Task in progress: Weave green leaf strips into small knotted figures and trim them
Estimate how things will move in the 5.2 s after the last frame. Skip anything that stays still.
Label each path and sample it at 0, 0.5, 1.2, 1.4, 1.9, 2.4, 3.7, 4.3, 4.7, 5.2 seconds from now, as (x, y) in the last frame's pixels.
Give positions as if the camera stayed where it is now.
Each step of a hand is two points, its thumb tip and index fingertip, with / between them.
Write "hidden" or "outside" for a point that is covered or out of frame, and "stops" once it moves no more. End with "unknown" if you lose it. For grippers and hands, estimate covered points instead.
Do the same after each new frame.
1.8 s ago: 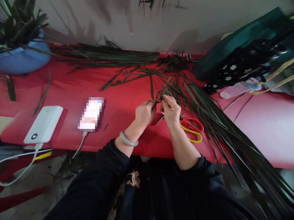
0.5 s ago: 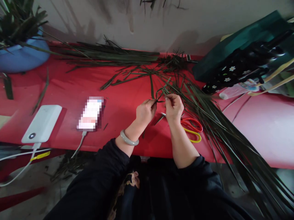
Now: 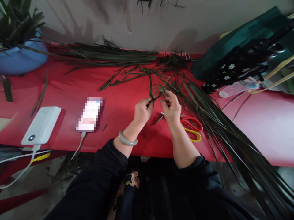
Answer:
woven green leaf figure: (154, 99) (157, 102) (157, 103) (158, 103) (158, 108) (155, 105) (162, 114) (163, 115) (163, 117) (163, 114)
left hand: (152, 102)/(155, 102) (156, 104)/(159, 106) (157, 107)/(159, 110) (156, 105)/(160, 105) (157, 103)/(162, 112) (156, 102)/(158, 107) (163, 111)/(162, 122) (166, 111)/(163, 123) (167, 112)/(164, 123) (164, 111)/(163, 121)
right hand: (160, 101)/(163, 92) (158, 101)/(158, 100) (158, 103)/(160, 105) (159, 102)/(162, 105) (161, 104)/(165, 107) (171, 96)/(161, 102) (168, 102)/(167, 104) (164, 102)/(154, 103) (167, 101)/(157, 107) (166, 102)/(159, 104)

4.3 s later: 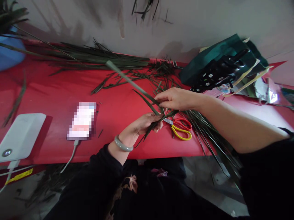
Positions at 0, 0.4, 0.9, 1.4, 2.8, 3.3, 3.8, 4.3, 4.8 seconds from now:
woven green leaf figure: (161, 118) (161, 119) (160, 117) (158, 114) (160, 112) (160, 111) (160, 109) (159, 109) (157, 107)
left hand: (164, 114)/(161, 125) (164, 115)/(162, 125) (162, 114)/(160, 124) (158, 109)/(161, 118) (159, 110)/(156, 120) (160, 110)/(156, 118) (158, 109)/(154, 117) (157, 107)/(153, 116) (154, 106)/(152, 114)
right hand: (161, 106)/(152, 107) (164, 105)/(155, 111) (163, 106)/(158, 108) (160, 104)/(160, 100) (171, 98)/(164, 100) (170, 101)/(168, 98) (173, 100)/(171, 96) (171, 102)/(171, 98) (166, 103)/(165, 99)

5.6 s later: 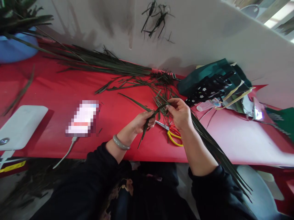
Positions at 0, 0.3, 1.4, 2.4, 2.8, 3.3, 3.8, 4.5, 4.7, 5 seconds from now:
woven green leaf figure: (156, 112) (155, 111) (154, 113) (153, 107) (152, 105) (154, 109) (154, 109) (151, 108) stops
left hand: (154, 111)/(150, 118) (153, 110)/(151, 117) (154, 111)/(152, 120) (148, 106)/(147, 113) (149, 104)/(144, 112) (153, 108)/(147, 114) (153, 110)/(147, 115) (148, 106)/(146, 113) stops
right hand: (165, 106)/(167, 102) (163, 105)/(164, 102) (169, 104)/(169, 101) (163, 104)/(164, 103) (164, 102)/(162, 104) (163, 102)/(164, 103) (161, 104)/(161, 102) (157, 107)/(156, 104) (157, 106)/(156, 104) (158, 104)/(156, 103)

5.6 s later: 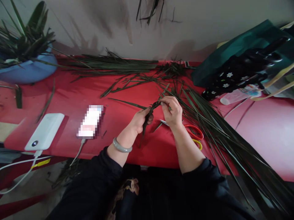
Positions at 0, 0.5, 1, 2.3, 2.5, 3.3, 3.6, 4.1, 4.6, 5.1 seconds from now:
woven green leaf figure: (152, 108) (155, 111) (154, 110) (152, 108) (152, 108) (154, 107) (154, 105) (155, 107) (149, 104) (148, 102)
left hand: (151, 106)/(151, 114) (154, 108)/(153, 118) (156, 109)/(157, 115) (151, 108)/(148, 106) (151, 108)/(151, 110) (153, 112)/(154, 112) (152, 110)/(155, 111) (154, 111)/(157, 113) (148, 106)/(150, 108) (145, 104)/(147, 106)
right hand: (162, 103)/(159, 102) (163, 105)/(159, 100) (157, 108)/(155, 108) (154, 104)/(156, 110) (154, 104)/(156, 110) (154, 104)/(155, 106) (164, 100)/(159, 99) (157, 108)/(153, 108) (163, 102)/(158, 103) (163, 105)/(158, 105)

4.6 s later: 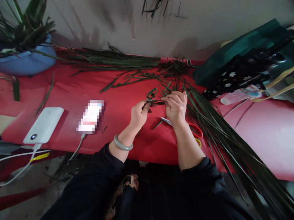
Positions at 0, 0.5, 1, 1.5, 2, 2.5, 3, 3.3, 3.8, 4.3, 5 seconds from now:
woven green leaf figure: (151, 101) (150, 99) (157, 106) (158, 106) (159, 111) (160, 111) (161, 109) (156, 106) (154, 103) stops
left hand: (150, 103)/(152, 105) (147, 101)/(148, 103) (157, 109)/(158, 112) (157, 109)/(158, 112) (158, 112)/(159, 114) (157, 111)/(157, 114) (157, 111)/(158, 114) (154, 107)/(154, 113) (154, 105)/(155, 109) (153, 104)/(156, 107) (153, 102)/(154, 106)
right hand: (164, 100)/(159, 100) (164, 102)/(159, 102) (158, 105)/(157, 101) (161, 107)/(160, 102) (162, 111)/(160, 110) (163, 107)/(162, 106) (174, 102)/(174, 98) (187, 94)/(188, 85) (157, 103)/(155, 104) (158, 103)/(157, 104) (158, 105)/(155, 102)

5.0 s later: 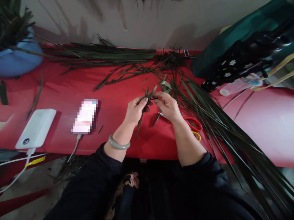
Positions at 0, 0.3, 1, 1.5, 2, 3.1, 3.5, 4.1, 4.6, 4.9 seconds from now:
woven green leaf figure: (148, 99) (146, 99) (148, 96) (154, 100) (151, 102) (153, 105) (154, 102) (160, 113) (163, 120) (162, 115)
left hand: (148, 97)/(151, 101) (146, 97)/(147, 101) (146, 100)/(148, 100) (151, 103)/(153, 102) (153, 101)/(153, 104) (152, 103)/(152, 108) (154, 103)/(155, 109) (159, 110)/(158, 120) (162, 117)/(162, 124) (161, 113)/(160, 119)
right hand: (154, 100)/(151, 97) (151, 104)/(148, 104) (152, 100)/(151, 101) (156, 99)/(156, 103) (154, 102)/(152, 103) (160, 99)/(157, 101) (154, 104)/(152, 103) (155, 102)/(150, 106) (155, 99)/(156, 105) (155, 97)/(154, 102)

